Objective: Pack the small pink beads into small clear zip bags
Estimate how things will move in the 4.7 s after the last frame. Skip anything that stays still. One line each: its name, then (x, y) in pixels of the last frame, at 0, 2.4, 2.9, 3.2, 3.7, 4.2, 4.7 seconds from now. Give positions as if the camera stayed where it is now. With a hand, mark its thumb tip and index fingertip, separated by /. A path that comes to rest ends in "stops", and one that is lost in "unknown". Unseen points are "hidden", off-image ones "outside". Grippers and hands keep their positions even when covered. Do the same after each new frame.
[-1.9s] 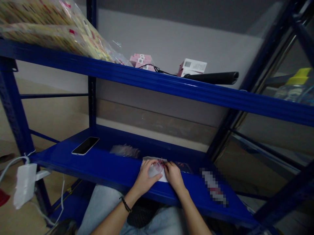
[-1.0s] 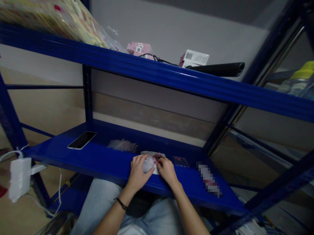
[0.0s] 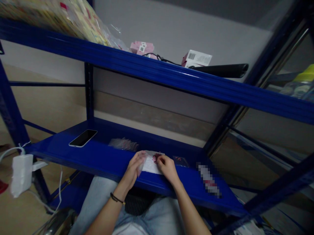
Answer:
small clear zip bag: (141, 163) (145, 163) (144, 160) (145, 164) (135, 194) (142, 192) (136, 196)
left hand: (145, 158)/(145, 153) (149, 165)/(148, 156) (150, 161)/(149, 155) (152, 165)/(152, 158) (141, 186)/(147, 185) (137, 188)/(138, 185) (136, 189)/(134, 192)
right hand: (159, 159)/(157, 161) (157, 161)/(152, 161) (161, 176)/(157, 175) (165, 171)/(160, 165) (147, 197)/(141, 196) (149, 187)/(147, 183) (145, 186)/(145, 192)

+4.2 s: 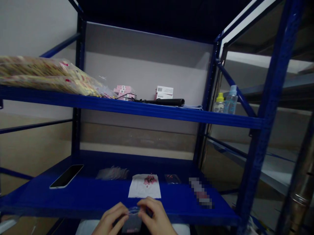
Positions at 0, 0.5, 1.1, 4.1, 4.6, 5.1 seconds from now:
small clear zip bag: (133, 220) (127, 226) (128, 233) (172, 178) stops
left hand: (127, 218)/(129, 216) (127, 218)/(125, 224) (131, 219)/(129, 231) (117, 206)/(124, 192) (108, 180)/(113, 166) (112, 171)/(115, 160)
right hand: (140, 214)/(137, 209) (136, 214)/(137, 222) (133, 220)/(133, 226) unknown

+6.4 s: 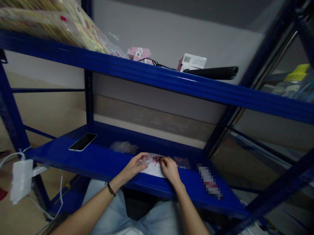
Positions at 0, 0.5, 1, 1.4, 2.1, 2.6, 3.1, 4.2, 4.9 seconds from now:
left hand: (148, 165)/(149, 156) (151, 165)/(150, 157) (153, 166)/(151, 158) (149, 161)/(148, 154) (141, 157)/(144, 153) (140, 156)/(144, 153) (141, 157)/(144, 154) (147, 160)/(148, 155) (146, 160)/(152, 160)
right hand: (164, 161)/(160, 161) (161, 162)/(158, 163) (157, 156)/(154, 158) (156, 164)/(153, 163) (157, 155)/(155, 158) (161, 157)/(157, 157) (157, 161)/(155, 162) (159, 160)/(157, 162) (152, 164)/(148, 165)

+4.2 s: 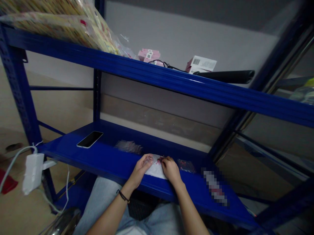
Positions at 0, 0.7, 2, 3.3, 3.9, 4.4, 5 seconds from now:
small clear zip bag: (148, 163) (151, 166) (141, 202) (187, 165) stops
small clear zip bag: hidden hidden hidden hidden (129, 141) (143, 179) (144, 164)
left hand: (152, 161)/(153, 156) (151, 160)/(157, 161) (146, 189)/(143, 196) (126, 151)/(128, 147) (130, 148)/(134, 140) (146, 194)/(150, 175) (149, 171)/(151, 159)
right hand: (163, 162)/(161, 163) (158, 165)/(153, 166) (146, 190)/(146, 195) (196, 167)/(194, 169) (178, 165)/(176, 164) (151, 192)/(140, 182) (164, 164)/(160, 163)

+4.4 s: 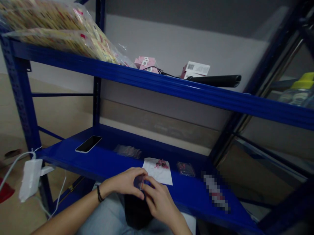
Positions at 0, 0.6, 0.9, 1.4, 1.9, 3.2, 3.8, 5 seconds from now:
small clear zip bag: (141, 183) (142, 168) (143, 166) (145, 169) (143, 168) (140, 166) stops
left hand: (143, 199)/(148, 179) (146, 176)/(149, 163) (148, 169)/(150, 160) (149, 174)/(151, 163) (148, 171)/(150, 163) (144, 164)/(147, 160) stops
right hand: (148, 197)/(138, 187) (162, 167)/(158, 167) (159, 168)/(156, 167) (159, 166)/(156, 167) (160, 166)/(157, 166) (158, 167)/(155, 168) (157, 167)/(154, 169) (155, 171)/(154, 174)

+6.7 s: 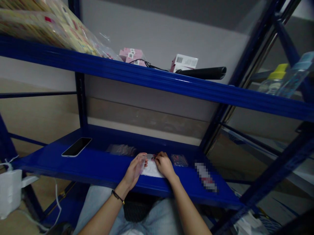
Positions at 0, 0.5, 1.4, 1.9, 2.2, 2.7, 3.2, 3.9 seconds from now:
small clear zip bag: (141, 165) (144, 168) (140, 166) (144, 170) (140, 185) (139, 192) (137, 202) (173, 157)
left hand: (140, 157)/(146, 155) (142, 157)/(151, 159) (136, 156)/(145, 156) (144, 162)/(151, 162) (142, 173)/(142, 177) (137, 186)/(135, 192) (139, 190)/(137, 198) (123, 169)/(121, 173)
right hand: (157, 159)/(155, 160) (154, 156)/(149, 156) (158, 160)/(156, 163) (152, 164)/(148, 163) (149, 178)/(147, 179) (146, 185)/(147, 189) (140, 192)/(141, 197) (182, 155)/(180, 156)

